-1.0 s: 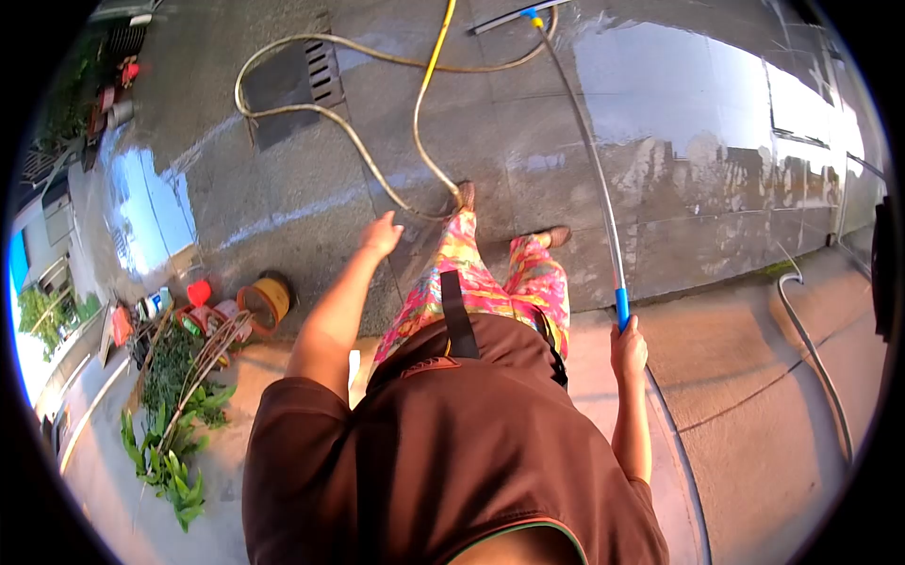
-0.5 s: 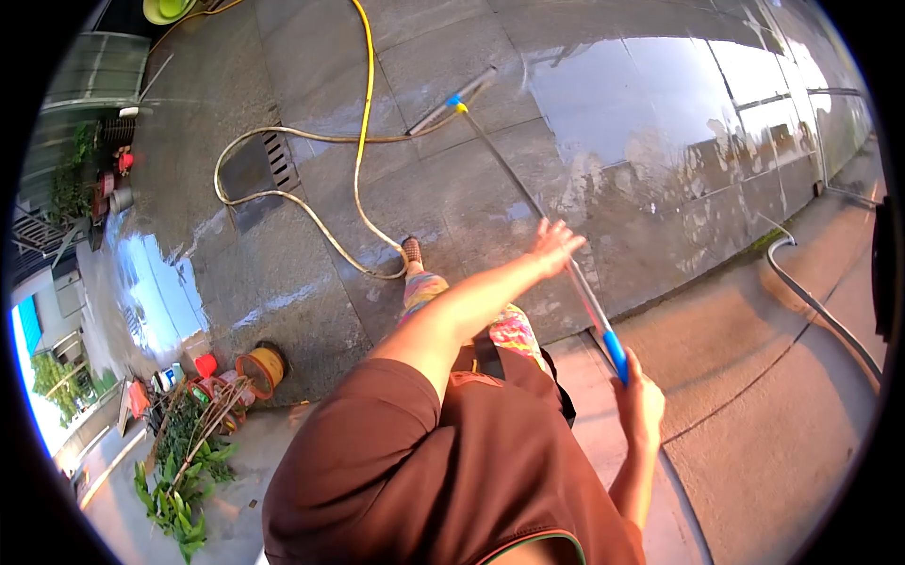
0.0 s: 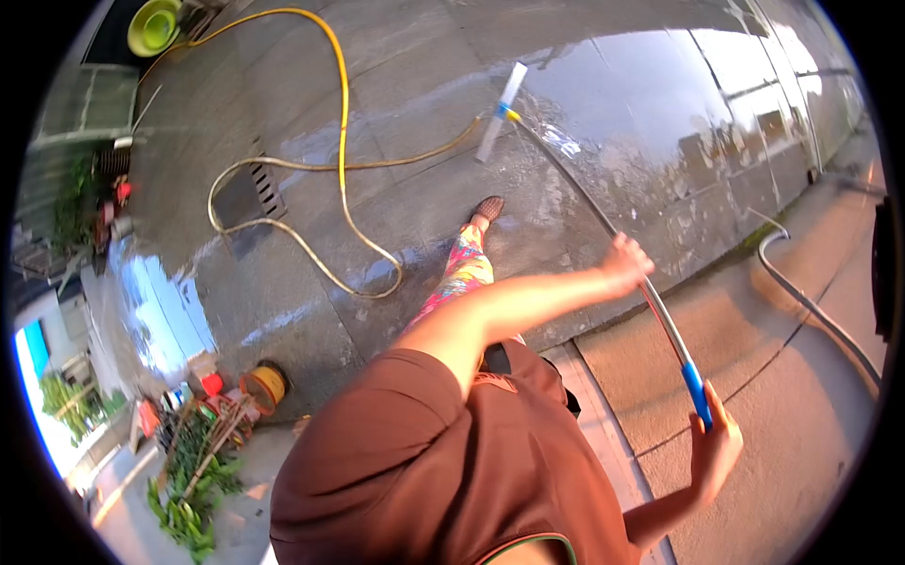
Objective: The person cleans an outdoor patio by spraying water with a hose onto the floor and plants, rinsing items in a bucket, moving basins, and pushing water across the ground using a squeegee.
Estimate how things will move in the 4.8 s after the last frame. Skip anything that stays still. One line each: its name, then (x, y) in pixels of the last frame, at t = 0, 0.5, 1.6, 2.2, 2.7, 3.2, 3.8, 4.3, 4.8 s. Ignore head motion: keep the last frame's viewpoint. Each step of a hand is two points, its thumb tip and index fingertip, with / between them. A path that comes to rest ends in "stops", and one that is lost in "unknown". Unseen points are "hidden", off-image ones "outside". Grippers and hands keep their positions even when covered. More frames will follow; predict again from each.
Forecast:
long-handled floor squeegee with blue grip: (600, 215) (540, 97) (726, 133) (722, 152) (724, 110) (793, 52) (751, 93) (817, 80) (801, 51)
left hand: (642, 279)/(637, 273) (550, 146)/(549, 145) (711, 171)/(707, 169) (708, 185)/(710, 177) (713, 135)/(711, 132) (795, 83)/(794, 82) (719, 117)/(718, 114) (804, 99)/(805, 97) (787, 69)/(788, 68)
right hand: (698, 423)/(714, 385) (669, 214)/(666, 193) (810, 241)/(811, 227) (821, 204)/(819, 191) (803, 109)/(795, 101) unknown

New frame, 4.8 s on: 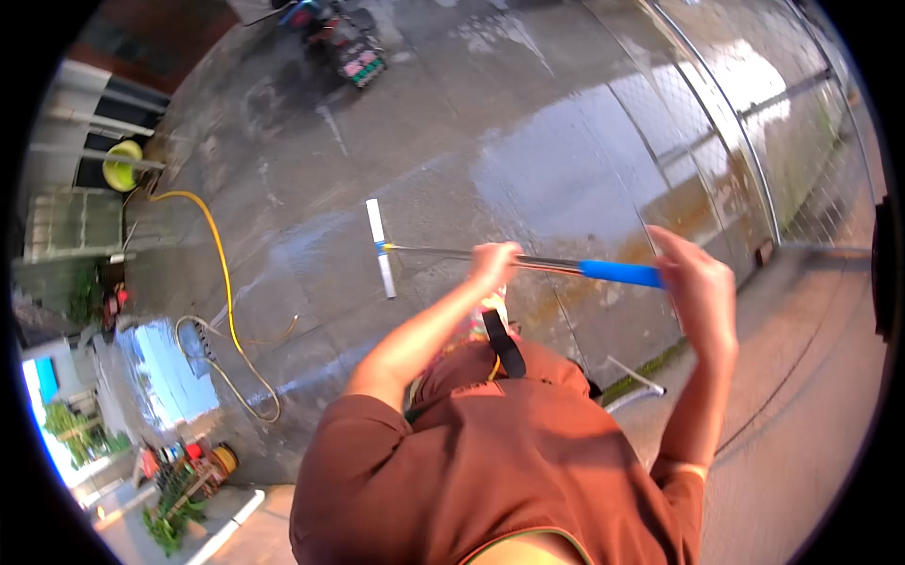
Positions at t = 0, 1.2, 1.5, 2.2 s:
long-handled floor squeegee with blue grip: (474, 256) (616, 171) (580, 243) (769, 152)
left hand: (514, 262)/(517, 257) (596, 210)/(600, 204) (559, 267)/(558, 263) (761, 166)/(762, 164)
right hand: (665, 265)/(660, 233) (742, 201)/(740, 185) (689, 229)/(683, 215) (845, 179)/(840, 163)

